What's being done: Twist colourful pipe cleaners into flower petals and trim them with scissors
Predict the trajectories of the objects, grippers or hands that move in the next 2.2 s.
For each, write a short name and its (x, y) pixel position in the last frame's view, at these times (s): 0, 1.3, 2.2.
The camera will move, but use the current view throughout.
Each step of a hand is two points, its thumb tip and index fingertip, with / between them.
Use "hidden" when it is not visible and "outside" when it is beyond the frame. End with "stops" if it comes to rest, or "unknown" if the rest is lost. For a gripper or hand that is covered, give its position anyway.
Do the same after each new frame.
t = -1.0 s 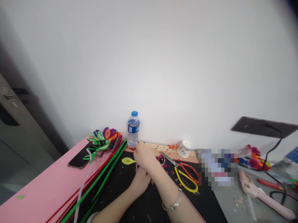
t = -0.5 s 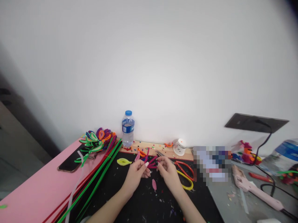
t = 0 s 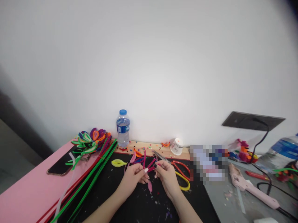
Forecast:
left hand: (148, 169)/(145, 175) (151, 173)/(152, 180) (149, 174)/(148, 188)
right hand: (156, 165)/(156, 165) (153, 166)/(152, 171) (151, 170)/(151, 175)

